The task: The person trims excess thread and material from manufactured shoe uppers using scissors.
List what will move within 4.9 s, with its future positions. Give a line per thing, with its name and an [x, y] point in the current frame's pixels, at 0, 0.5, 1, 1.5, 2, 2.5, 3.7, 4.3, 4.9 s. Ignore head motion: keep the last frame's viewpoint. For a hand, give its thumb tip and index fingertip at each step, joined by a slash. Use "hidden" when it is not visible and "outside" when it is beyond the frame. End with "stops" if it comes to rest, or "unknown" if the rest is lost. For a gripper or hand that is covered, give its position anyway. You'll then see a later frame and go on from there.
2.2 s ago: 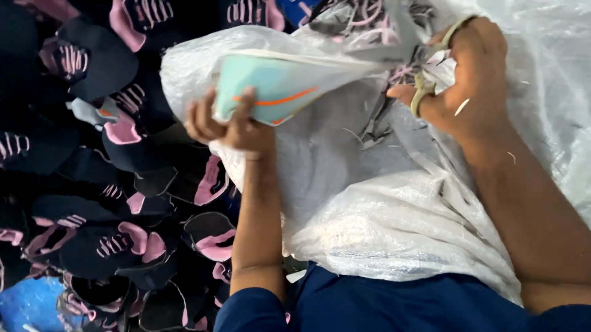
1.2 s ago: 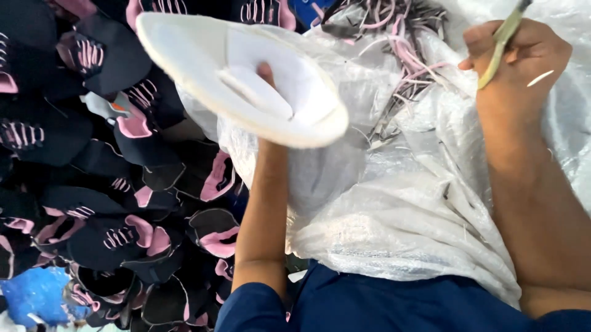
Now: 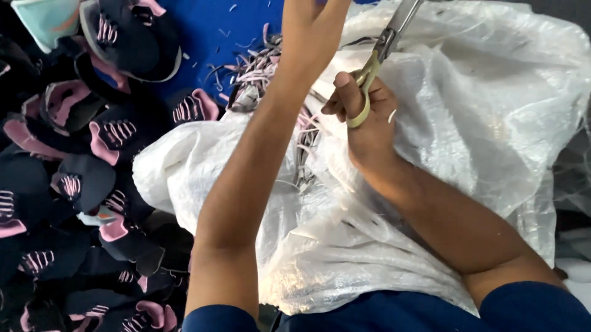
scissors with yellow-green handles: [382, 48] [377, 41] [334, 82] [313, 75] [326, 75] [287, 130] [299, 148] [291, 184] [293, 178]
white and mint shoe upper with orange stripes: hidden outside [262, 55] [195, 128] [265, 126] [236, 202] [240, 201] [223, 205] [225, 203]
right hand: [343, 77]/[339, 91] [340, 73]/[335, 95] [327, 110]/[308, 100] [304, 111]/[313, 122] [311, 110]/[312, 108] [292, 165]/[298, 160] [313, 169]/[323, 155] [313, 203]/[316, 180] [318, 190]/[318, 176]

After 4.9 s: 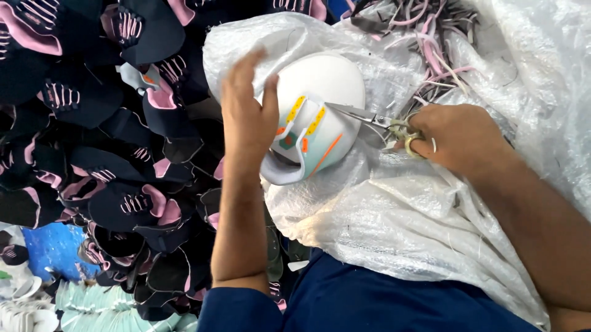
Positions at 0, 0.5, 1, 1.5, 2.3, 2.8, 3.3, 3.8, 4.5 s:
scissors with yellow-green handles: [384, 123] [385, 124] [372, 120] [412, 96] [405, 106] [389, 121] [390, 131] [391, 131] [403, 142]
white and mint shoe upper with orange stripes: [312, 115] [315, 116] [323, 115] [314, 118] [329, 133] [327, 133] [329, 134] [331, 134] [334, 136]
left hand: [278, 82]/[263, 56] [311, 100]/[308, 92] [322, 88]/[316, 89] [270, 107]/[253, 89] [326, 158]/[323, 137] [321, 133]/[322, 114] [315, 121]/[320, 113] [319, 124]/[322, 118] [329, 142]/[337, 129]
right hand: [408, 148]/[413, 133] [398, 158]/[421, 133] [385, 152]/[406, 138] [399, 119]/[433, 114] [400, 132]/[431, 121] [398, 159]/[422, 132] [425, 152]/[425, 129] [427, 153]/[425, 129] [438, 162]/[441, 137]

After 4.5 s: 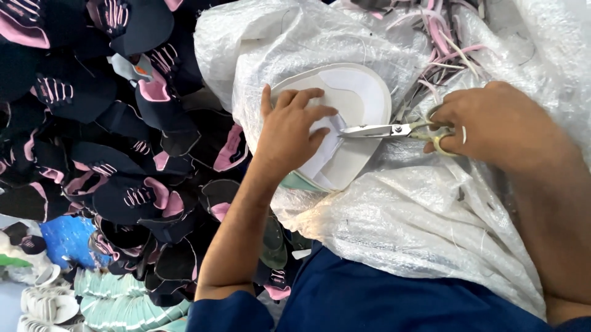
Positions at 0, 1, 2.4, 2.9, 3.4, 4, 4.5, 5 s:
scissors with yellow-green handles: [401, 130] [398, 124] [408, 108] [466, 55] [507, 5] [517, 9] [526, 28] [580, 10]
white and mint shoe upper with orange stripes: [327, 127] [329, 128] [330, 129] [252, 88] [384, 14] [381, 10] [411, 20] [428, 14]
left hand: [323, 133]/[331, 119] [318, 115]/[319, 113] [269, 88]/[238, 70] [248, 101]/[261, 78] [340, 69]/[319, 25] [362, 43]/[355, 29] [358, 40]/[359, 32] [336, 54]/[354, 31]
right hand: [437, 151]/[441, 124] [420, 155]/[438, 126] [438, 129]/[446, 117] [441, 74]/[463, 67] [464, 50]/[466, 53] [463, 65]/[469, 54] [452, 67]/[470, 38] [484, 47]/[508, 21]

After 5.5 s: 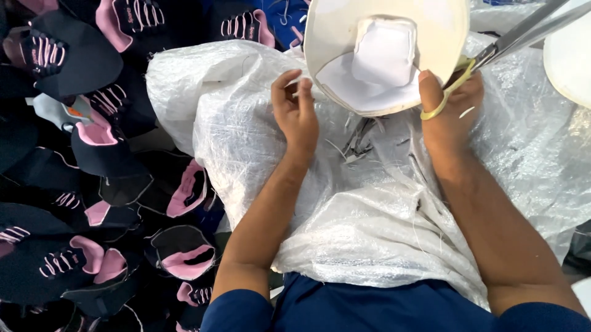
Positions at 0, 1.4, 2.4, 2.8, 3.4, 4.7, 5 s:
scissors with yellow-green handles: [484, 57] [494, 59] [491, 62] [489, 61] [500, 56] [502, 52] [498, 49]
white and mint shoe upper with orange stripes: [386, 46] [387, 46] [389, 48] [383, 53] [395, 49] [386, 54] [378, 60]
left hand: [303, 81]/[298, 73] [305, 73]/[308, 72] [319, 78]/[320, 71] [337, 80]/[319, 71] [303, 75]/[315, 80] [325, 75]/[334, 82] [323, 88]/[324, 105]
right hand: [424, 78]/[439, 67] [432, 75]/[444, 71] [432, 74]/[447, 70] [430, 77]/[444, 74] [437, 72]/[452, 63] [436, 63]/[452, 63] [427, 67]/[439, 76]

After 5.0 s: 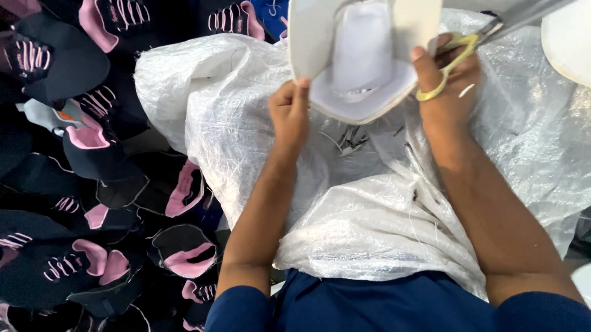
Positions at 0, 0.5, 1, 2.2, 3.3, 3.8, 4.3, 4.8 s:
scissors with yellow-green handles: [484, 33] [359, 103] [337, 148] [376, 91] [377, 70] [378, 65] [377, 70] [382, 70]
white and mint shoe upper with orange stripes: [362, 51] [249, 100] [322, 99] [323, 87] [323, 92] [322, 88] [322, 90] [328, 89]
left hand: [309, 82]/[311, 99] [182, 138]/[194, 167] [260, 111]/[274, 123] [249, 117]/[213, 120] outside outside/[459, 331] unknown
right hand: [412, 56]/[425, 64] [349, 139]/[364, 122] [355, 182]/[346, 176] [360, 124]/[358, 124] [359, 95]/[360, 104] [360, 94]/[362, 101] [358, 94]/[362, 103] [364, 93]/[366, 99]

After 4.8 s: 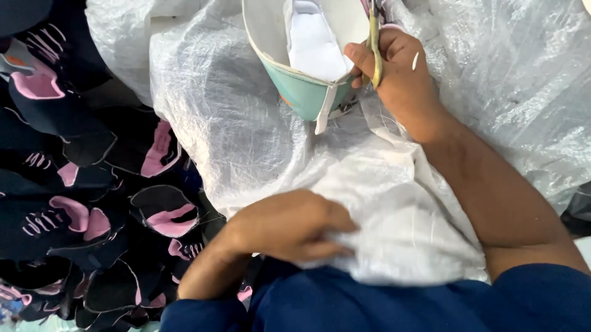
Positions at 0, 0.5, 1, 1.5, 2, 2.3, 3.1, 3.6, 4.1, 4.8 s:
scissors with yellow-green handles: [374, 17] [373, 21] [367, 20] [389, 55] [353, 39] [343, 66] [339, 58] [341, 54] [344, 43] [339, 65]
white and mint shoe upper with orange stripes: [308, 41] [304, 37] [301, 42] [351, 41] [297, 62] [207, 54] [235, 57] [212, 40] [296, 108] [250, 112]
left hand: [343, 258]/[348, 238] [329, 162]/[327, 134] [281, 84]/[272, 64] [289, 113]/[289, 46] [287, 62]/[276, 12] [275, 64]/[265, 19] [246, 126]/[242, 96] [244, 134]/[244, 106] [241, 137]/[242, 112] [232, 138]/[235, 119]
right hand: [350, 47]/[354, 55] [346, 55]/[355, 60] [345, 55]/[354, 60] [367, 41]/[361, 37] [337, 76]/[339, 77] [334, 107]/[361, 87] [337, 89]/[355, 95] [335, 84]/[353, 88] [338, 88]/[339, 85] [335, 110]/[352, 86]

